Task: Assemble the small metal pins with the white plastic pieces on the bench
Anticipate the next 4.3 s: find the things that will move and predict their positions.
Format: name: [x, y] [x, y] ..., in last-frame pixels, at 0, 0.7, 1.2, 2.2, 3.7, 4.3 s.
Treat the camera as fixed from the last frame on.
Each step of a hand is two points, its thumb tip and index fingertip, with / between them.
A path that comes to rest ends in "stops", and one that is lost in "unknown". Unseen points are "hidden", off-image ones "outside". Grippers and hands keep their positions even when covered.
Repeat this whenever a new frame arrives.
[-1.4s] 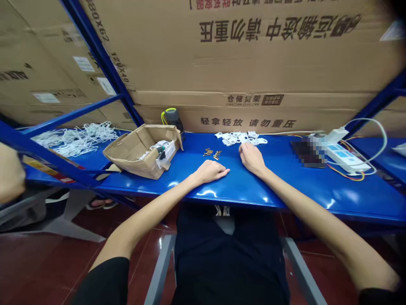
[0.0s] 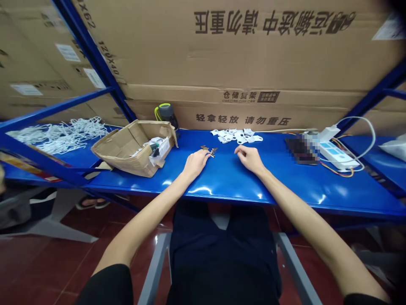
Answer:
small brass pin: [210, 155] [214, 159] [224, 159] stops
small white plastic piece: hidden hidden hidden [237, 152] [226, 157] [225, 156]
left hand: [210, 155]/[210, 154] [214, 158]/[212, 159] [226, 161]/[225, 159] [221, 158]/[222, 158] [223, 158]/[223, 158] [226, 158]/[224, 158]
right hand: [239, 153]/[235, 155] [238, 154]/[234, 156] [228, 160]/[227, 162] [239, 156]/[237, 154] [227, 158]/[226, 156] [226, 158]/[225, 156]

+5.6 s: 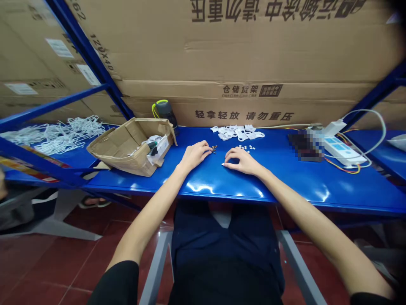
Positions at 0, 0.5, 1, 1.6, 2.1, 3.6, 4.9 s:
small brass pin: hidden [215, 152] [221, 158] [224, 157] [224, 155] [223, 154] [223, 158]
small white plastic piece: hidden [247, 151] [243, 155] [230, 156] [226, 155] [224, 154] [223, 158]
left hand: [212, 152]/[213, 152] [214, 154]/[215, 155] [218, 158]/[220, 158] [222, 156]/[222, 157] [221, 156]/[223, 156] [222, 153]/[223, 155] [223, 157]/[223, 158]
right hand: [224, 164]/[225, 165] [249, 147]/[246, 149] [244, 153]/[243, 153] [231, 156]/[229, 156] [226, 157]/[227, 157] [226, 154]/[226, 157] [228, 164]/[226, 164]

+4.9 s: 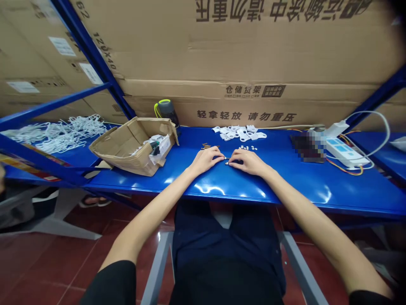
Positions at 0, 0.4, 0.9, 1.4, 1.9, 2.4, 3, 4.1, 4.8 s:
small brass pin: hidden hidden hidden [213, 151] [219, 153] [223, 153] [226, 153] stops
small white plastic piece: hidden hidden hidden hidden [248, 153] [246, 154] [228, 154] stops
left hand: [225, 157]/[226, 158] [221, 152]/[222, 153] [211, 149]/[212, 148] [212, 151]/[211, 151] [216, 152]/[216, 153] [220, 153]/[220, 154] [223, 154]/[223, 154] stops
right hand: [230, 164]/[228, 165] [228, 162]/[228, 163] [243, 148]/[239, 148] [250, 146]/[246, 147] [250, 154]/[247, 152] [247, 153]/[246, 154] [230, 155]/[229, 154] [228, 156]/[226, 157] [229, 153]/[229, 155]

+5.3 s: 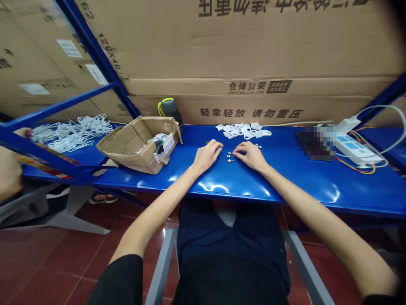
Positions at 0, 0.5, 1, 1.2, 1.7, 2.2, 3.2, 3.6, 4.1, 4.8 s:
small brass pin: hidden hidden hidden [219, 148] [223, 151] [227, 149] [229, 151] stops
small white plastic piece: hidden hidden [244, 147] [244, 147] [244, 148] [239, 148] [232, 151] stops
left hand: [221, 148]/[223, 147] [218, 148]/[219, 147] [219, 149]/[218, 149] [218, 148]/[217, 148] [223, 152]/[222, 151] [224, 149]/[225, 150] [229, 151]/[228, 153] stops
right hand: [233, 152]/[232, 154] [245, 146]/[241, 146] [249, 146]/[245, 146] [247, 148]/[243, 146] [245, 148]/[243, 149] [240, 149]/[238, 149] [233, 153]/[234, 153] stops

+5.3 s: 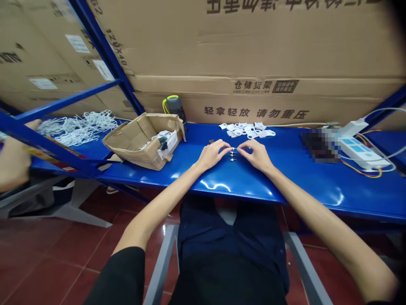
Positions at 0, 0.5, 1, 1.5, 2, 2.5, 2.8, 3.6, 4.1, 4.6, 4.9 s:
left hand: [231, 149]/[230, 149] [226, 149]/[227, 150] [223, 161]/[224, 156] [228, 173]/[225, 157] [227, 172]/[224, 160] [227, 172]/[223, 160] [227, 172]/[224, 161] [227, 172]/[224, 161] [221, 162]/[209, 141] [212, 157]/[199, 140] [218, 156]/[213, 142]
right hand: [238, 149]/[237, 152] [237, 148]/[237, 151] [242, 156]/[239, 152] [241, 175]/[242, 160] stops

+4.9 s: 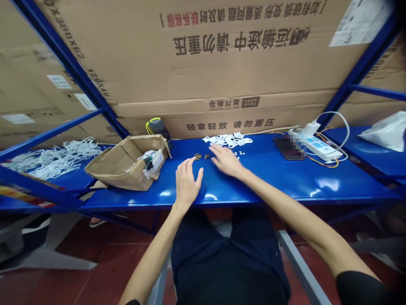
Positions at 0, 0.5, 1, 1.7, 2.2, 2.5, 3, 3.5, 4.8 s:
small brass pin: hidden [207, 156] [225, 160] [229, 160] [226, 157] stops
small white plastic piece: hidden hidden [238, 158] [233, 157] [229, 156] [230, 156] [229, 156] [229, 157] [227, 154]
left hand: [200, 168]/[195, 156] [208, 157]/[207, 160] [224, 163]/[223, 163] [227, 160]/[227, 161] [224, 157]/[225, 158] [225, 157]/[225, 158] [225, 157]/[226, 159] [225, 158]/[226, 159] [224, 155]/[224, 157]
right hand: [213, 158]/[210, 148] [238, 150]/[233, 149] [239, 158]/[238, 158] [234, 158]/[232, 159] [231, 157]/[229, 157] [230, 156]/[229, 155] [230, 157]/[230, 157] [229, 158]/[230, 158] [228, 156]/[227, 155]

